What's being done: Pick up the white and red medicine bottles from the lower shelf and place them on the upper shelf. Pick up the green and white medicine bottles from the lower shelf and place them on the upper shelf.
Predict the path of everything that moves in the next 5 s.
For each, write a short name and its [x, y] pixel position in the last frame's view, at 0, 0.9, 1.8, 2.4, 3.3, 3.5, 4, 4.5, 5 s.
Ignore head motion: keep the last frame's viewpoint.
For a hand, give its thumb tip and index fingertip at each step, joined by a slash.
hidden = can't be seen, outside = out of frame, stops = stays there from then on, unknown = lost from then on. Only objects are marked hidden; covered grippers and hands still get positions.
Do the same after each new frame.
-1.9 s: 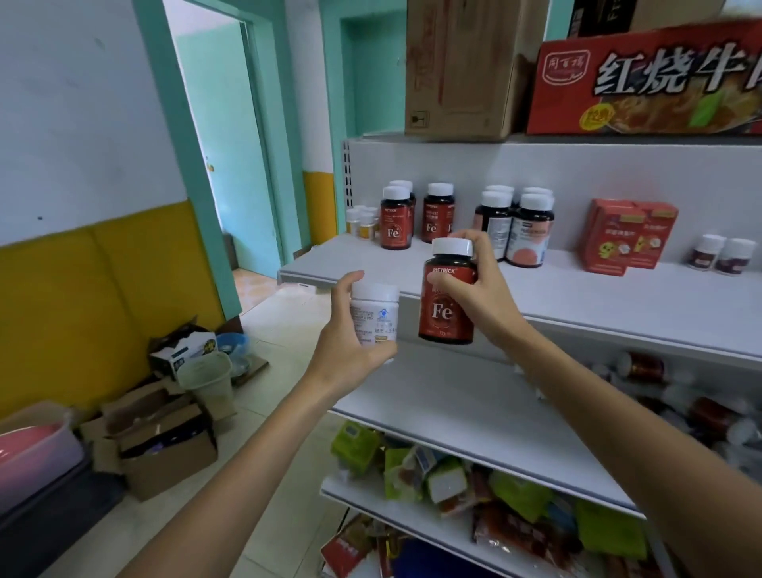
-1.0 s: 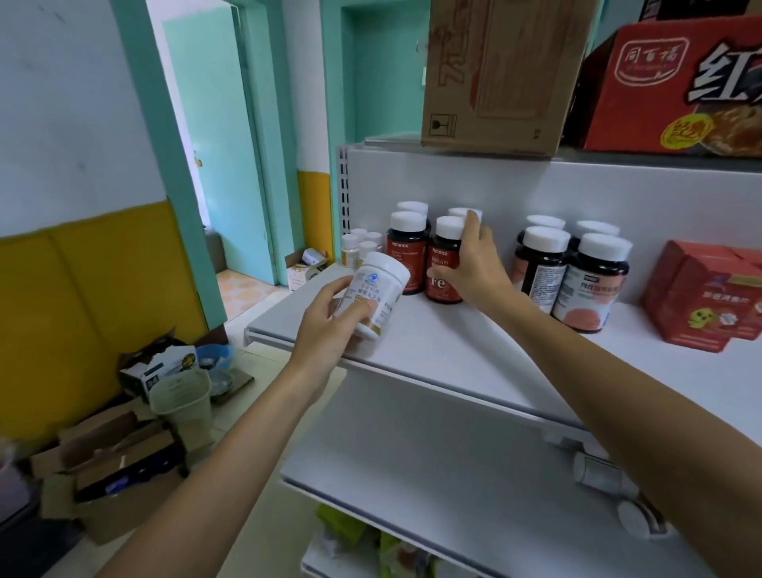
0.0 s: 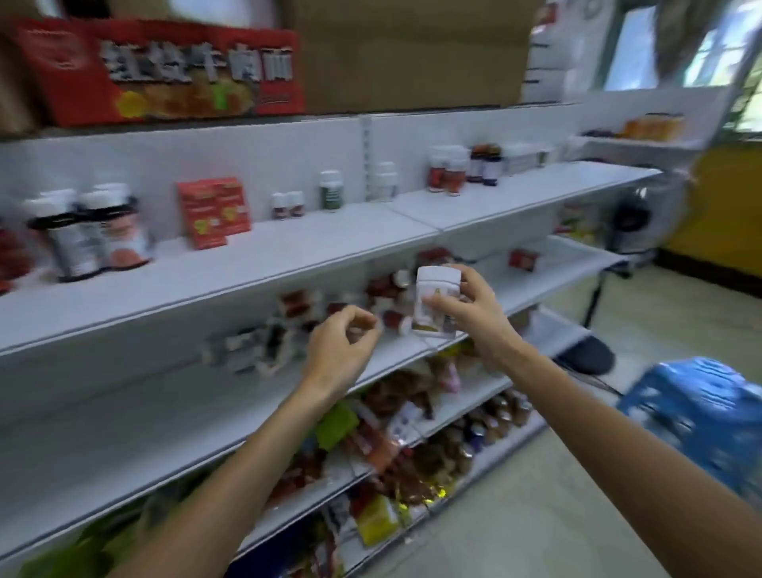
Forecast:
wide white jar with gold-trimmed label: [436, 300] [755, 268] [596, 152] [529, 164] stops
left hand: [377, 328]/[379, 326] [695, 252]/[692, 248] [583, 171]/[579, 167] [566, 180]/[559, 179] [585, 210]/[576, 202] [595, 240]/[583, 232] [563, 290]/[552, 284] [492, 290]/[482, 287] [482, 277]/[461, 274]
right hand: [420, 298]/[434, 273] [751, 256]/outside [598, 143]/[604, 136] [535, 166]/[530, 148] [589, 178]/[582, 168] [592, 209]/[581, 202] [548, 268]/[536, 265] [493, 287]/[477, 276] [493, 275]/[486, 274]

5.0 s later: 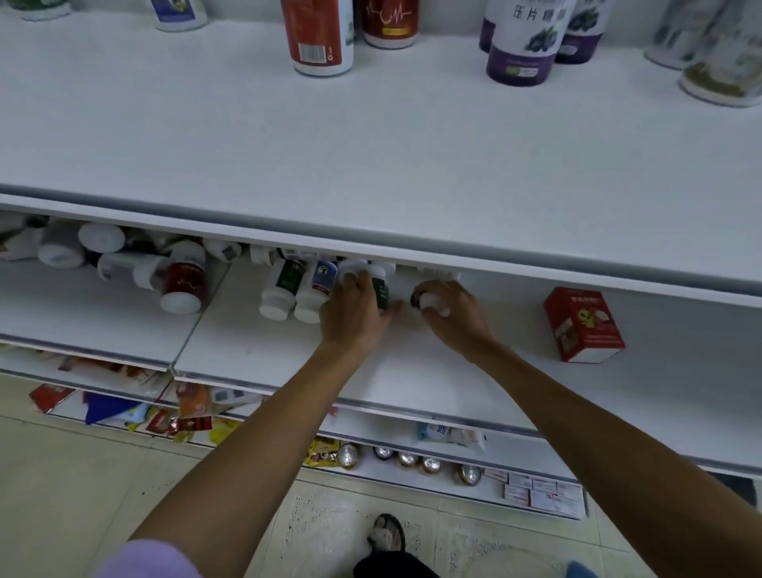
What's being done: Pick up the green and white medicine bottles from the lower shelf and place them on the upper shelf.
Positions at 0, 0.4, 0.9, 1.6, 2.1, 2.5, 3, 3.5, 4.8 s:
white bottle with green label: [377, 291] [385, 292] [122, 290] outside outside outside outside outside outside
small white bottle with maroon label: [427, 300] [444, 286] [236, 268] outside outside outside outside outside outside
left hand: [396, 299]/[361, 268] [373, 277]/[372, 283] [141, 294]/[135, 284] outside outside outside outside outside outside
right hand: [426, 308]/[417, 297] [446, 288]/[445, 283] [231, 243]/[228, 252] outside outside outside outside outside outside

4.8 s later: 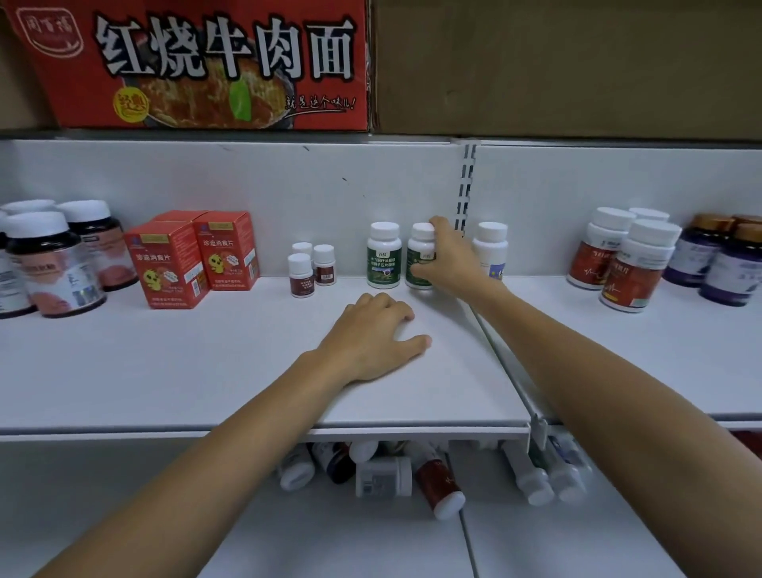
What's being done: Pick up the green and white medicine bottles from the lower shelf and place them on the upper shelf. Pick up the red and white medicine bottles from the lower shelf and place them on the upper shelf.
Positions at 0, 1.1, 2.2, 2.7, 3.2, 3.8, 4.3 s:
white bottle with red heartbeat label: [437, 483] [437, 483] [444, 460] [454, 491] [417, 502] outside outside
dark Fe bottle with red label: [467, 408] [467, 408] [467, 408] [467, 408] [458, 415] outside outside
left hand: [427, 333]/[414, 311] outside/[343, 569] [482, 465]/[447, 446] [486, 507]/[437, 470] [464, 539]/[416, 493] outside outside
right hand: [413, 268]/[427, 226] [476, 532]/[468, 508] [591, 449]/[589, 437] [510, 445]/[505, 415] [465, 433]/[471, 399] [503, 519]/[478, 534] outside/[521, 550]

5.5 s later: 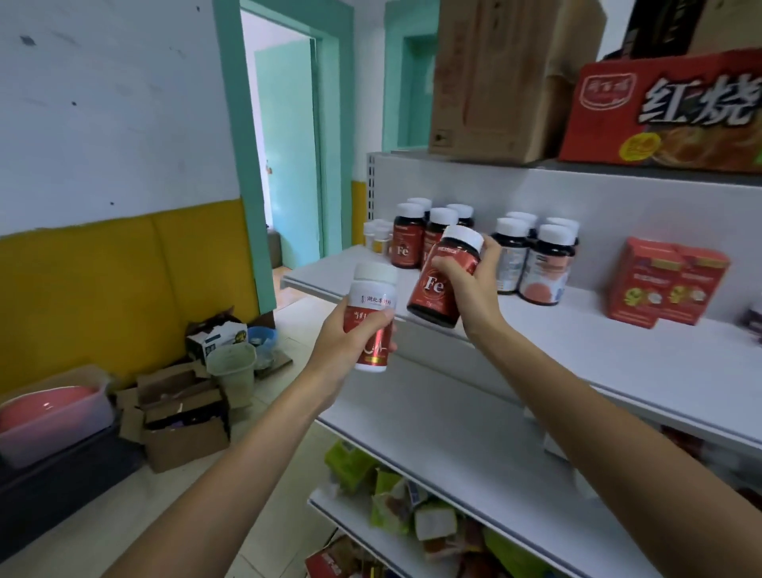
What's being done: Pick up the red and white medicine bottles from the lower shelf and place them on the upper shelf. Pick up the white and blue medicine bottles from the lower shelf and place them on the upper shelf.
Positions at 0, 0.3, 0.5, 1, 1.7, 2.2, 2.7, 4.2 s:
white bottle with red heartbeat label: [370, 317] [344, 294] [346, 280] [429, 327] hidden hidden outside outside
dark Fe bottle with red label: [444, 278] [396, 255] [398, 246] stops
left hand: [391, 312]/[386, 306] [360, 282]/[358, 283] [348, 262]/[355, 270] [418, 307]/[451, 321] outside unknown
right hand: [433, 262]/[466, 237] [375, 258]/[403, 218] [381, 249]/[411, 209] [431, 291]/[429, 315] unknown

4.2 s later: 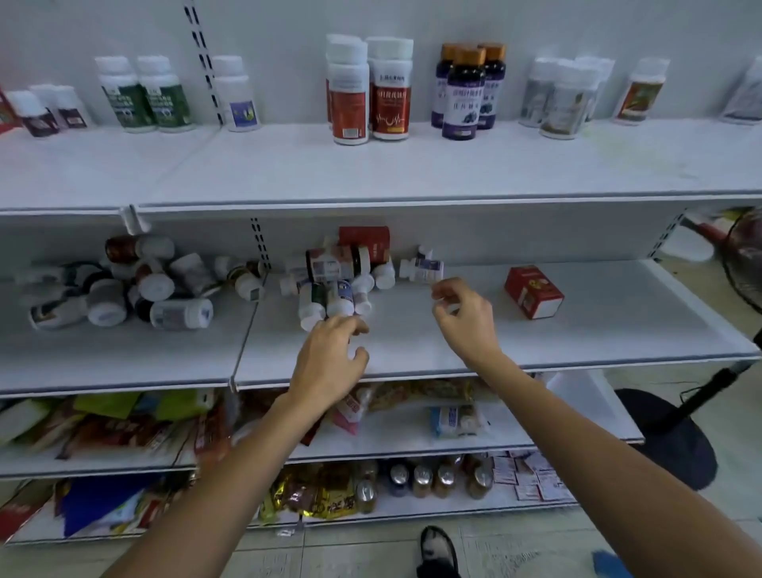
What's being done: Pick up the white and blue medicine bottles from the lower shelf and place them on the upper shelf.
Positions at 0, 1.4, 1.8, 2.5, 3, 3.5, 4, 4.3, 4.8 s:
small white bottle with yellow label: [362, 304] [390, 338] [326, 338] [163, 256] [95, 210] [171, 125] [199, 117] [138, 100] outside
white bottle with blue label: [421, 269] [446, 314] [414, 308] [245, 234] [192, 167] [255, 111] [267, 93] [259, 92] [259, 92]
left hand: [363, 343]/[367, 323] [392, 344]/[384, 319] [351, 338]/[334, 318] [145, 247]/[153, 199] [136, 230]/[109, 182] [194, 147]/[168, 88] [214, 133]/[199, 88] [152, 117]/[133, 71] outside
right hand: [440, 303]/[432, 291] [430, 324]/[445, 315] [389, 321]/[407, 303] [228, 203]/[229, 206] [156, 176]/[178, 113] [241, 122]/[255, 64] [259, 111]/[273, 53] [222, 62]/[233, 7] outside

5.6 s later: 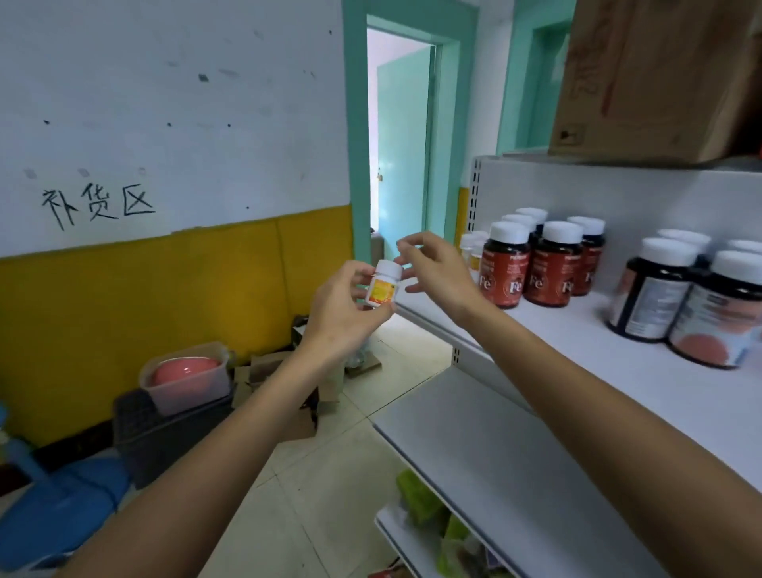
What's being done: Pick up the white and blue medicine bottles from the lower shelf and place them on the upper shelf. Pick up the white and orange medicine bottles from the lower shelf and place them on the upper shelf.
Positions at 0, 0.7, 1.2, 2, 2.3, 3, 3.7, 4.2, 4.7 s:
small white bottle with yellow label: [383, 285] [441, 251] [456, 252] stops
small white pill bottle: hidden hidden hidden hidden [741, 541] [741, 541] [747, 542] [718, 537] [662, 561]
left hand: [398, 301]/[380, 271] [419, 287]/[424, 281] [417, 279]/[427, 275] [458, 372]/[473, 367] [524, 544]/[548, 534] outside [755, 558]/[742, 520] [729, 561]/[731, 536] [698, 562]/[695, 570]
right hand: [401, 243]/[397, 244] [429, 250]/[442, 235] [441, 252]/[457, 237] [543, 369]/[569, 343] outside outside outside outside outside

